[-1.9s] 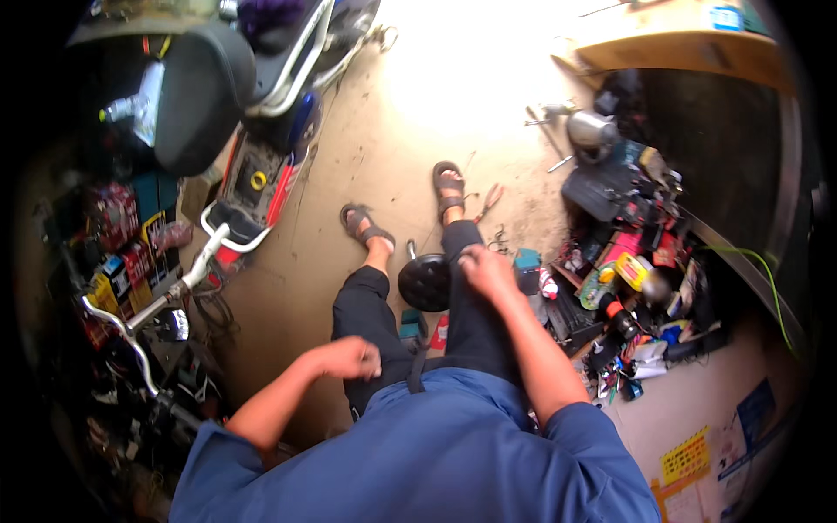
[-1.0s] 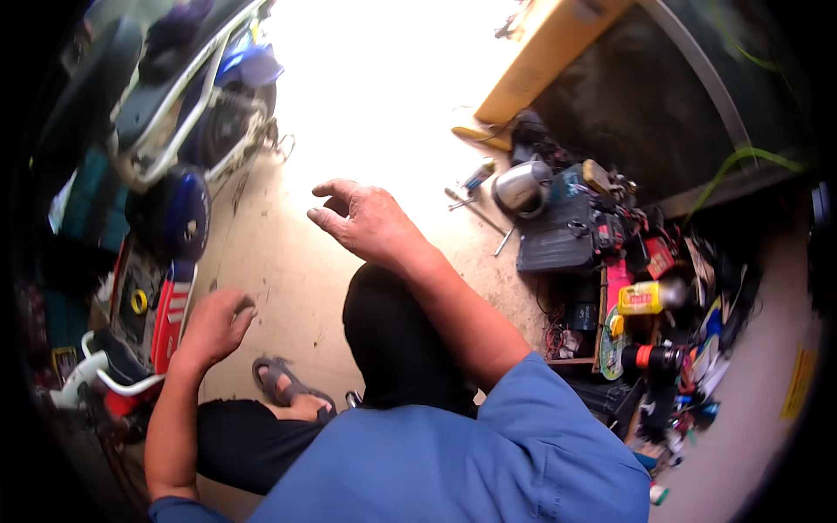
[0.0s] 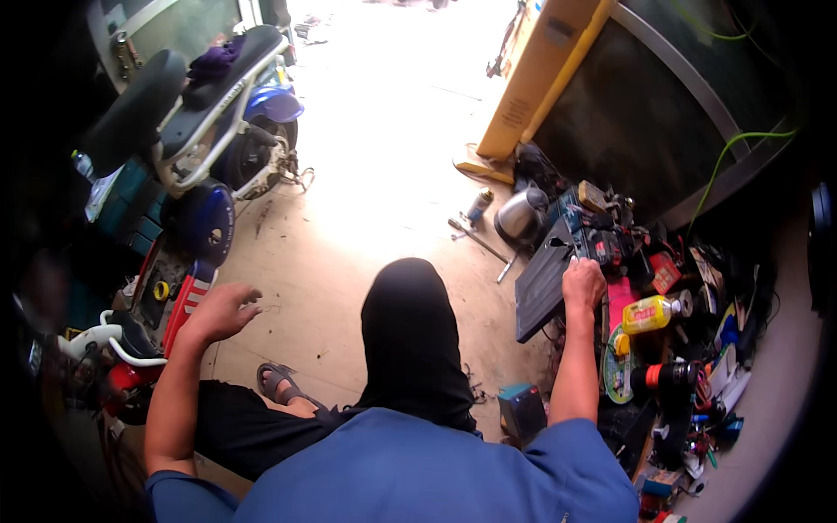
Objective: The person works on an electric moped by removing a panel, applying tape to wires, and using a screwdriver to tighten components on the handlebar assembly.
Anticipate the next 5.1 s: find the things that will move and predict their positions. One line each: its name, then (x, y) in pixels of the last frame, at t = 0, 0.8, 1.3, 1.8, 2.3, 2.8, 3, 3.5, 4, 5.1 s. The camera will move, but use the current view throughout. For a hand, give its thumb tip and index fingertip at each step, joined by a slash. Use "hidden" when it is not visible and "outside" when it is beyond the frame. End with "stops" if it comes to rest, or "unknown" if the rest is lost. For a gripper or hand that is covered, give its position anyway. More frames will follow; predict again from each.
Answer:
black plastic footboard cover panel: (544, 281) (111, 354) (123, 315) (123, 298) (107, 308) (98, 291) (106, 293) (94, 305) (103, 308) (129, 333)
black-headed key: hidden hidden (227, 230) (234, 219) (223, 219) (221, 214) (227, 217) (233, 227) (229, 227) hidden
left hand: (258, 311)/(256, 297) (187, 294)/(181, 274) (205, 284)/(198, 275) (212, 289)/(205, 279) (209, 291)/(200, 281) (201, 286)/(185, 268) (206, 289)/(192, 271) (204, 290)/(192, 283) (205, 291)/(196, 279) (169, 294)/(159, 282)
right hand: (575, 258)/(579, 267) (242, 208)/(222, 198) (228, 244)/(240, 246) (230, 234)/(251, 240) (224, 218)/(241, 247) (220, 222)/(227, 225) (222, 238)/(233, 232) (241, 206)/(231, 249) (222, 240)/(235, 254) (227, 194)/(244, 196)

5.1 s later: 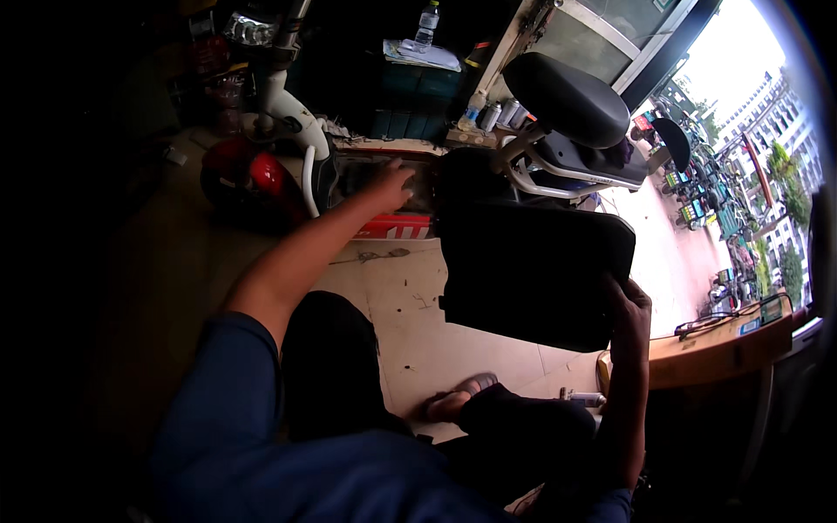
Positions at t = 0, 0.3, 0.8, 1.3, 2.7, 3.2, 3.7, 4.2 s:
black plastic footboard cover panel: (534, 275) (511, 254) (432, 192) (387, 185) (393, 182) (394, 180) (402, 172) (409, 168)
yellow tape roll: (404, 192) (398, 191) (300, 222) (357, 250) (385, 208) (388, 186) (390, 165) (392, 147)
left hand: (408, 192)/(411, 172) (389, 203)/(401, 185) (303, 223)/(310, 209) (355, 248)/(369, 235) (395, 205)/(378, 187) (415, 149)/(414, 127) (406, 165)/(411, 140) (407, 158)/(417, 142)
right hand: (611, 277)/(599, 278) (592, 261)/(573, 263) (491, 168)/(483, 181) (440, 166)/(438, 166) (438, 172)/(443, 174) (421, 188)/(421, 202) (406, 161)/(404, 181) (420, 168)/(418, 186)

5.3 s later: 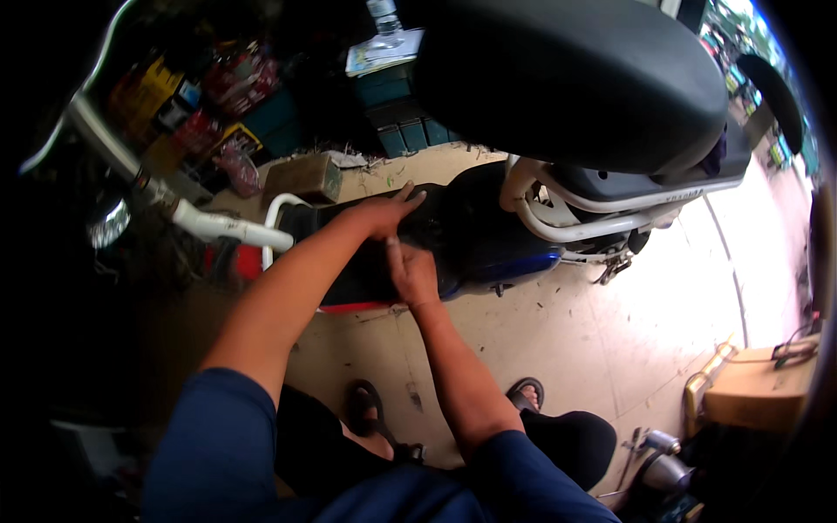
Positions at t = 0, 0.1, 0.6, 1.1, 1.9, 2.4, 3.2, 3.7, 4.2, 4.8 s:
black plastic footboard cover panel: (373, 255) (366, 257) (375, 260) (378, 243) (364, 244) (364, 241) (362, 235) (371, 251) (370, 250) (379, 247)
black-headed key: hidden hidden hidden hidden hidden hidden hidden (419, 344) (450, 350) (489, 269)
left hand: (392, 248)/(425, 196) (397, 250)/(427, 195) (398, 245)/(429, 200) (412, 271)/(431, 203) (417, 272)/(433, 203) (415, 272)/(431, 202) (412, 272)/(430, 205) (427, 249)/(436, 223) (438, 244)/(436, 224) (443, 237)/(442, 216)
right hand: (389, 243)/(395, 260) (390, 242)/(397, 259) (397, 247)/(400, 261) (453, 218)/(459, 214) (471, 229)/(476, 225) (458, 222)/(463, 220) (459, 220)/(465, 220) (426, 344)/(440, 337) (465, 363)/(470, 355) (524, 276)/(497, 282)

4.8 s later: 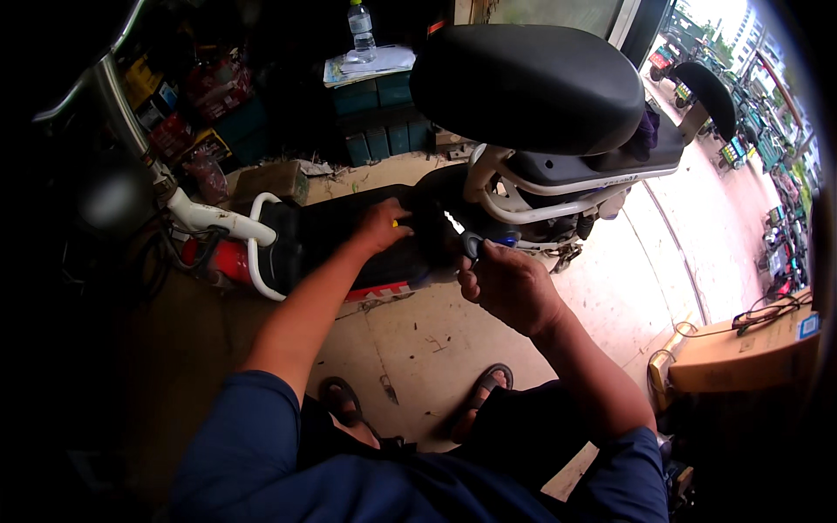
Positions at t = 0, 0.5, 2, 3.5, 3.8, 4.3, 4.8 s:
yellow tape roll: (395, 224) hidden (376, 300) (369, 270) stops
black-headed key: (466, 238) (456, 230) (345, 299) (136, 244) hidden hidden hidden
moped headlight unit: (115, 199) (115, 199) (115, 199) (104, 183) (102, 182) (51, 207) (40, 176)
moped handlebar: (99, 65) (99, 65) (99, 65) (99, 65) (85, 86) (51, 118) hidden
left hand: (412, 233)/(411, 215) (414, 229)/(409, 219) (337, 277)/(339, 273) (84, 199)/(123, 183) (78, 178)/(119, 173) (60, 206)/(82, 195) (40, 181)/(66, 180)
right hand: (493, 242)/(473, 248) (475, 248)/(460, 240) (377, 306)/(369, 287) unknown

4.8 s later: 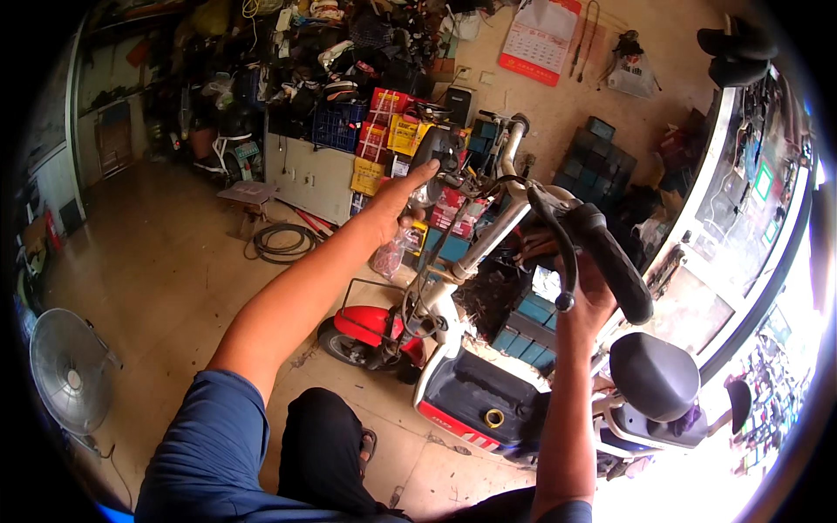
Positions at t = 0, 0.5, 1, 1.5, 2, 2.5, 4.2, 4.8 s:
moped headlight unit: (433, 160) (432, 152) (507, 123) (515, 141) (482, 141) hidden (504, 141) (516, 150)
left hand: (432, 164)/(428, 185) (431, 162)/(436, 178) (515, 147)/(505, 128) (511, 169)/(502, 147) (498, 166)/(467, 145) (496, 172)/(467, 157) (487, 124)/(479, 145) (501, 138)/(479, 149)
right hand: (561, 261)/(579, 237) (486, 226)/(495, 208) (534, 232)/(542, 218) (517, 206)/(510, 203) (500, 185)/(504, 182) (497, 183)/(500, 177) (506, 184)/(522, 152) (509, 190)/(506, 183)

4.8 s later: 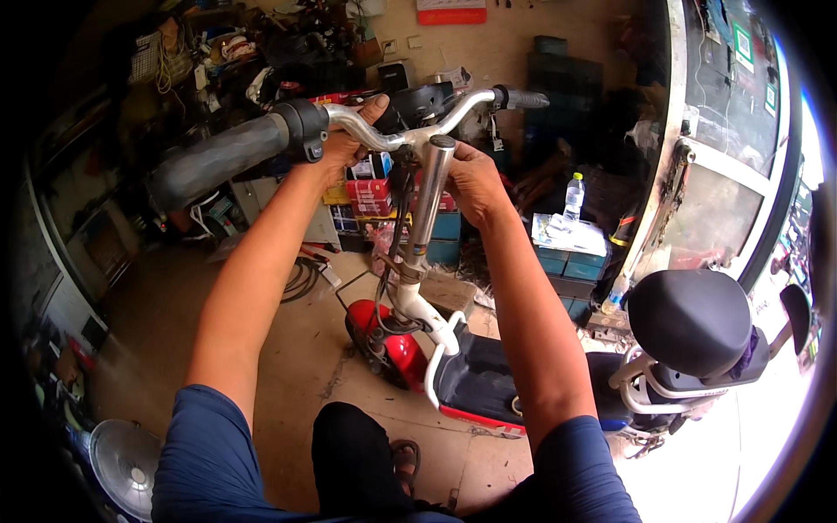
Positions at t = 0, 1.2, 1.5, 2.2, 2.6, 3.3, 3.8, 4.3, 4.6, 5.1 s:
left hand: (385, 101)/(377, 124) (376, 107)/(387, 101) (382, 97)/(396, 84) (345, 123)/(372, 136) (474, 366)/(474, 375) (484, 399)/(497, 368) (513, 390)/(519, 387) (577, 422)/(582, 421) (559, 463)/(563, 460) (510, 496)/(517, 493)
right hand: (428, 155)/(427, 147) (438, 142)/(433, 141) (456, 129)/(443, 133) (519, 253)/(514, 242) (555, 350)/(555, 345) (588, 399)/(591, 387) outside outside outside outside

